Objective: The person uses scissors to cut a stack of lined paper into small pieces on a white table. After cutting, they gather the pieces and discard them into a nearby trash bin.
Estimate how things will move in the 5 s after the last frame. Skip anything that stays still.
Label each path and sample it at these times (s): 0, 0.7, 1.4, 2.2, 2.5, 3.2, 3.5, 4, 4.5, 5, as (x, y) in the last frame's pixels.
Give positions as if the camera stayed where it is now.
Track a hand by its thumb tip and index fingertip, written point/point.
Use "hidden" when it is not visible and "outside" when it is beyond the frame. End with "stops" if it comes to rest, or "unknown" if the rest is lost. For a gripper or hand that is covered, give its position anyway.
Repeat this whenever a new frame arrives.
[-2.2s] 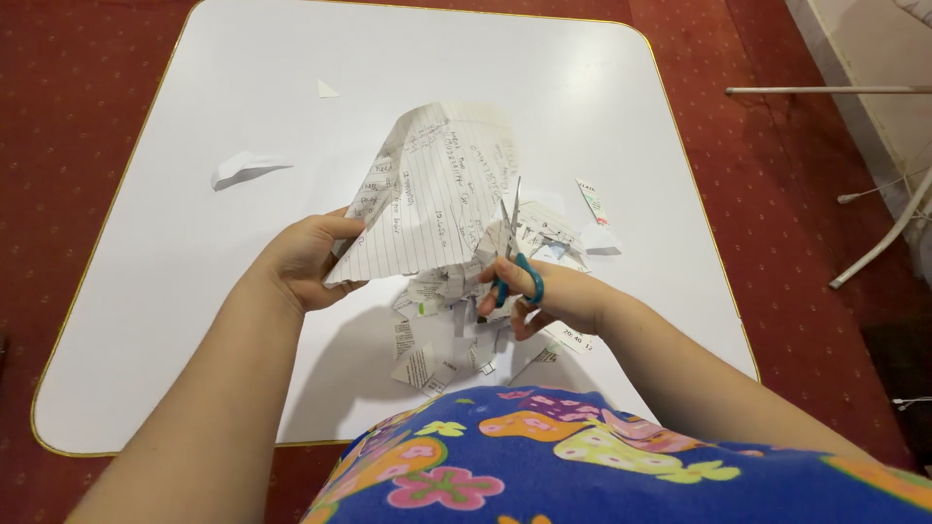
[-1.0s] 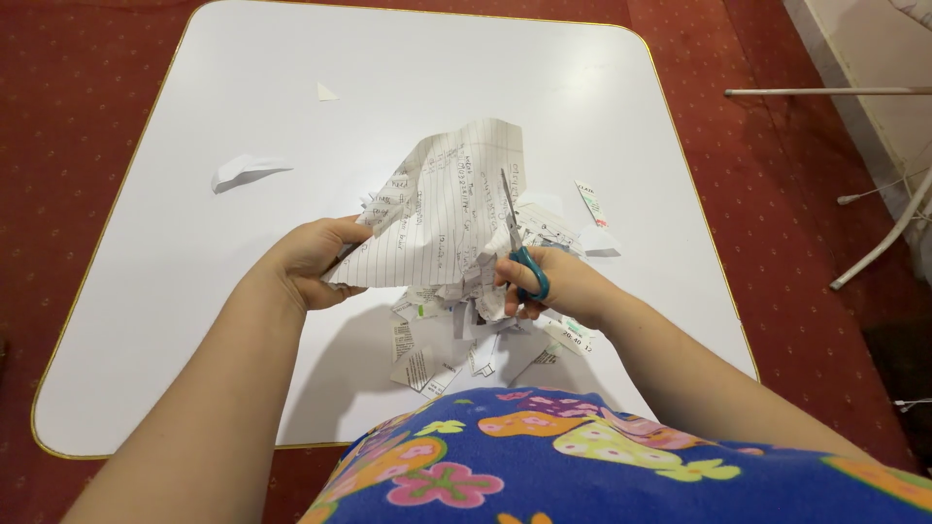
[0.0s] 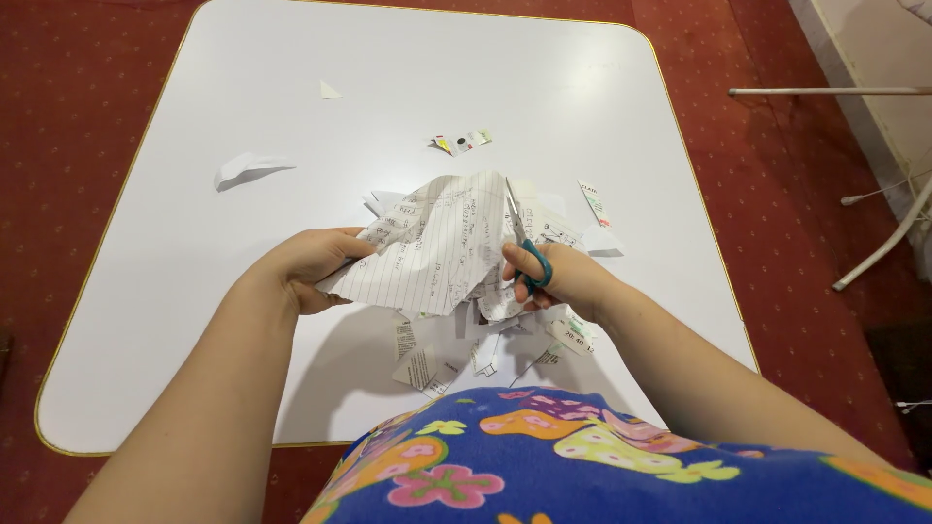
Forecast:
teal-handled scissors: (523, 240) (505, 268) (505, 256) (513, 242) (519, 241) (503, 258) (491, 252) (494, 246) (502, 240) (507, 242)
lined paper with handwriting: (434, 245) (426, 191) (436, 178) (444, 238) (442, 245) (400, 165) (440, 158) (452, 186) (449, 202) (444, 210)
left hand: (378, 247)/(391, 243) (369, 216)/(380, 213) (382, 207)/(391, 210) (396, 240)/(407, 234) (395, 244)/(406, 239) (365, 193)/(381, 191) (415, 192)/(423, 179) (419, 211)/(428, 198) (419, 227)/(430, 213) (406, 234)/(416, 221)
right hand: (502, 244)/(508, 280) (502, 272)/(484, 297) (486, 276)/(480, 288) (497, 252)/(497, 281) (503, 243)/(503, 279) (485, 272)/(479, 290) (477, 261)/(460, 281) (485, 254)/(471, 282) (484, 236)/(479, 274) (491, 236)/(487, 276)

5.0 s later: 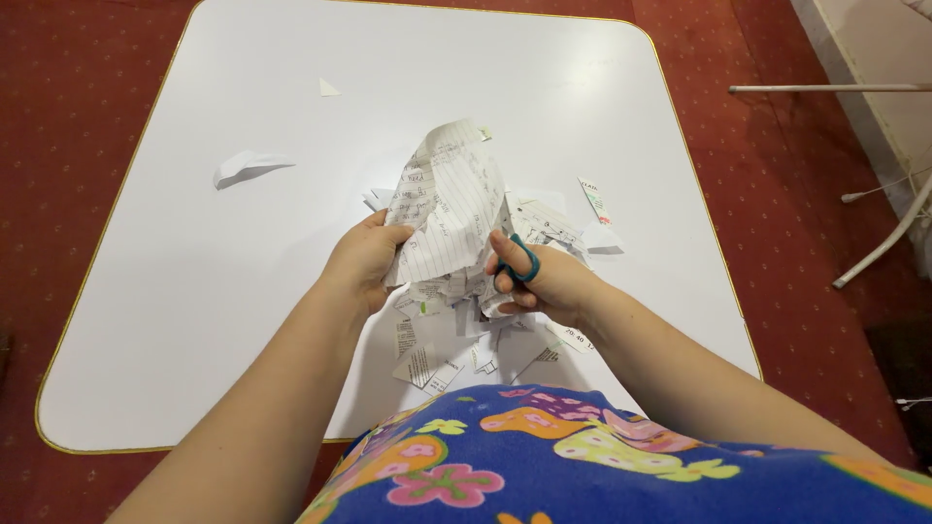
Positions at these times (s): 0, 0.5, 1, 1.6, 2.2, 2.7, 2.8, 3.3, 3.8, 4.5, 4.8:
teal-handled scissors: (511, 237) (485, 266) (491, 249) (502, 242) (517, 235) (529, 236) (531, 232) (510, 251) (517, 241) (517, 247) (503, 261)
lined paper with handwriting: (447, 204) (429, 163) (453, 183) (461, 199) (466, 214) (460, 221) (451, 214) (457, 207) (464, 229) (439, 198) (464, 200)
left hand: (409, 228)/(419, 215) (408, 195)/(412, 182) (428, 210)/(436, 195) (430, 224)/(440, 212) (435, 234)/(446, 222) (419, 235)/(429, 220) (412, 230)/(423, 216) (421, 224)/(429, 211) (431, 241)/(441, 230) (418, 217)/(428, 208) (434, 210)/(441, 209)
right hand: (495, 231)/(490, 271) (467, 275)/(459, 297) (483, 260)/(469, 289) (488, 239)/(476, 280) (499, 223)/(494, 266) (509, 227)/(506, 265) (514, 224)/(507, 264) (483, 264)/(494, 295) (498, 250)/(497, 280) (502, 258)/(495, 282) (482, 272)/(491, 305)

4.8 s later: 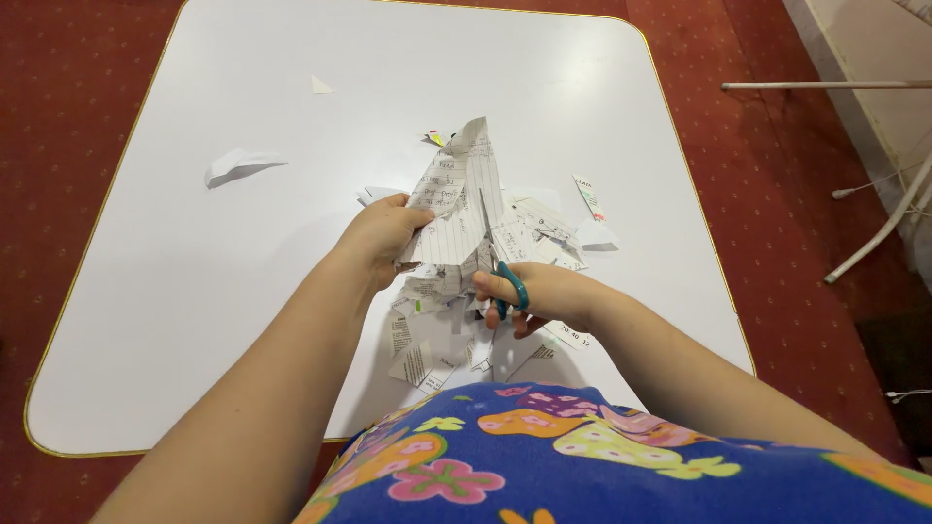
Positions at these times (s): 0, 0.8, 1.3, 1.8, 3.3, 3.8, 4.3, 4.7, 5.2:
teal-handled scissors: (497, 262) (509, 245) (519, 238) (503, 260) (506, 251) (511, 237) (532, 211) (530, 218) (543, 251)
lined paper with handwriting: (457, 201) (464, 236) (460, 252) (435, 194) (455, 195) (472, 210) (478, 210) (467, 248) (454, 198)
left hand: (428, 212)/(434, 210) (445, 242)/(455, 231) (446, 255)/(457, 248) (415, 187)/(430, 198) (449, 211)/(462, 229) (464, 228)/(471, 251) (468, 216)/(478, 243) (443, 228)/(446, 231) (420, 193)/(424, 193)
right hand: (476, 273)/(485, 306) (485, 261)/(496, 289) (501, 251)/(508, 279) (483, 278)/(488, 300) (485, 269)/(492, 294) (491, 245)/(502, 281) (499, 238)/(498, 238) (512, 263)/(505, 243) (521, 276)/(515, 278)

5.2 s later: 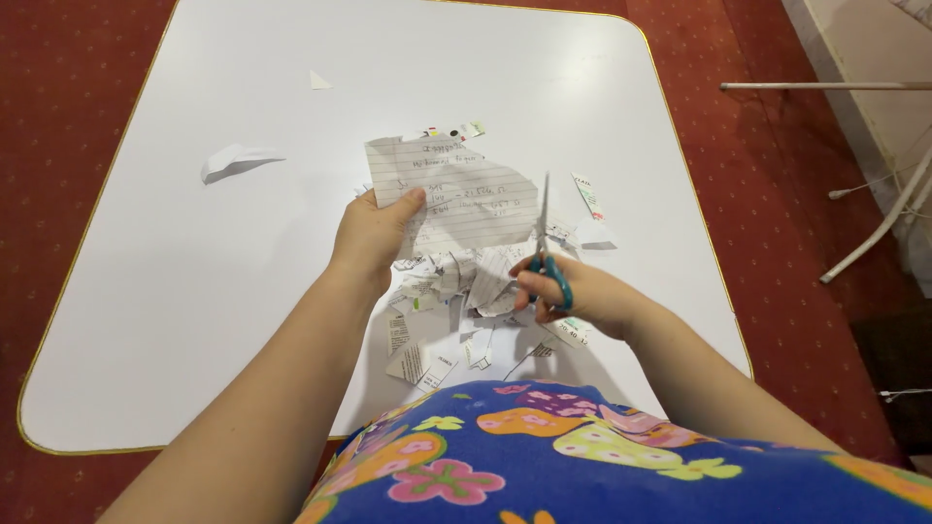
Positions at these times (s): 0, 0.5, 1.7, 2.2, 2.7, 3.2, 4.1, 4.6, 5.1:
teal-handled scissors: (542, 252) (534, 256) (515, 247) (518, 243) (503, 265) (491, 268) (496, 262) (507, 249) (522, 236)
lined paper with handwriting: (454, 196) (444, 174) (463, 196) (459, 206) (445, 186) (448, 175) (457, 192) (463, 209) (465, 211)
left hand: (420, 192)/(424, 192) (411, 175)/(415, 175) (435, 194)/(440, 190) (436, 202)/(440, 200) (428, 185)/(430, 186) (436, 182)/(437, 180) (446, 193)/(449, 196) (457, 208)/(461, 210) (458, 219)/(461, 224)
right hand: (520, 276)/(514, 278) (506, 285)/(503, 269) (491, 255)/(487, 284) (500, 250)/(498, 279) (482, 279)/(468, 291) (468, 286)/(463, 301) (474, 276)/(477, 303) (486, 253)/(479, 285) (506, 233)/(500, 268)

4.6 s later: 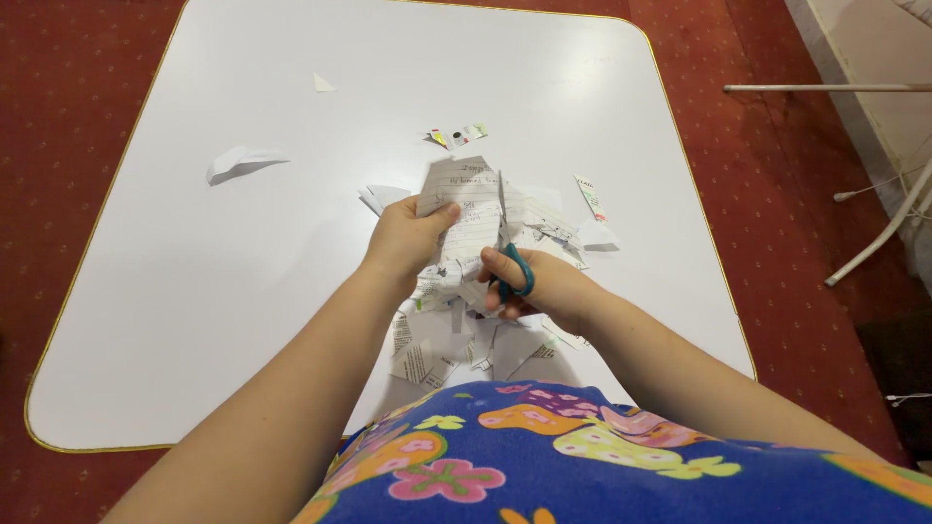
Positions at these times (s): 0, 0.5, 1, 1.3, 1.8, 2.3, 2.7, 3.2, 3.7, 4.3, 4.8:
teal-handled scissors: (507, 246) (521, 233) (579, 203) (544, 225) (504, 244) (511, 246) (521, 241) (502, 252) (506, 242) (510, 243) (542, 229)
lined paper with handwriting: (463, 207) (465, 208) (500, 214) (452, 196) (445, 196) (459, 167) (443, 174) (460, 178) (467, 209) (463, 230) (481, 230)
left hand: (456, 205)/(460, 207) (457, 217)/(461, 221) (468, 208)/(479, 239) (458, 206)/(460, 212) (465, 199)/(466, 209) (469, 203)/(475, 208) (449, 194)/(454, 199) (455, 192)/(457, 198) (461, 215)/(459, 225) (455, 231)/(463, 236) (469, 240)/(458, 243)
right hand: (485, 250)/(480, 283) (506, 230)/(500, 265) (537, 220)/(541, 216) (512, 228)/(507, 245) (479, 260)/(473, 282) (500, 249)/(485, 278) (505, 247)/(488, 273) (479, 267)/(478, 290) (492, 250)/(478, 281) (501, 244)/(489, 279) (508, 242)/(511, 254)

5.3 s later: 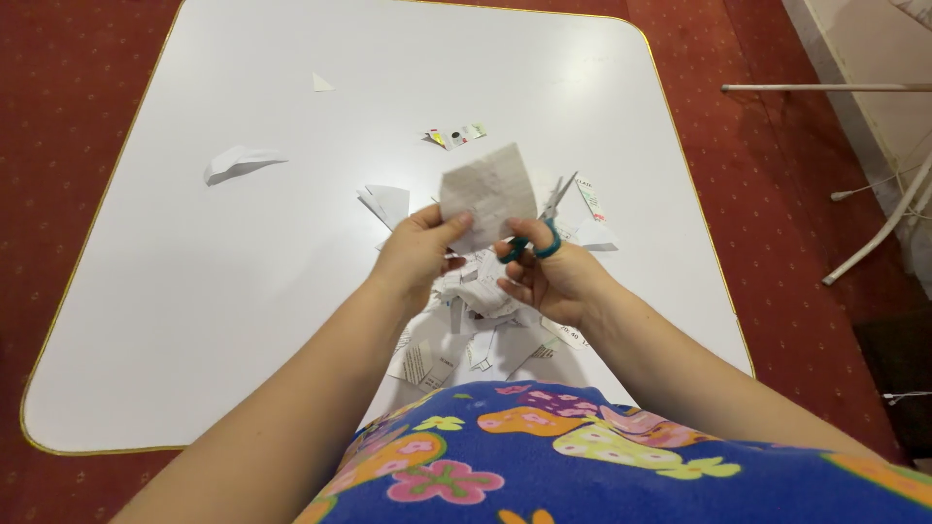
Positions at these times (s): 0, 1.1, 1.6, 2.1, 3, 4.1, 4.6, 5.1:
teal-handled scissors: (549, 218) (504, 255) (509, 243) (507, 253) (499, 255) (514, 246) (585, 251) (552, 254)
lined paper with handwriting: (488, 196) (468, 188) (479, 210) (456, 196) (488, 198) (456, 215) hidden hidden
long folded white paper scrap: (240, 162) (240, 162) (240, 162) (240, 162) (240, 162) (240, 162) (256, 194) hidden
pile of cut paper pieces: (473, 284) (473, 284) (473, 284) (473, 284) (473, 284) (473, 284) (473, 284) (501, 264)
left hand: (468, 211)/(476, 215) (456, 194)/(458, 206) (469, 214)/(469, 221) (442, 204)/(453, 204) (474, 208)/(467, 211) (444, 228)/(435, 248) (280, 187)/(225, 175) (478, 237)/(434, 212)
right hand: (511, 220)/(509, 240) (476, 275)/(485, 302) (496, 257)/(492, 285) (491, 272)/(488, 293) (473, 271)/(482, 302) (484, 269)/(496, 278) (538, 270)/(575, 246) (512, 278)/(551, 242)

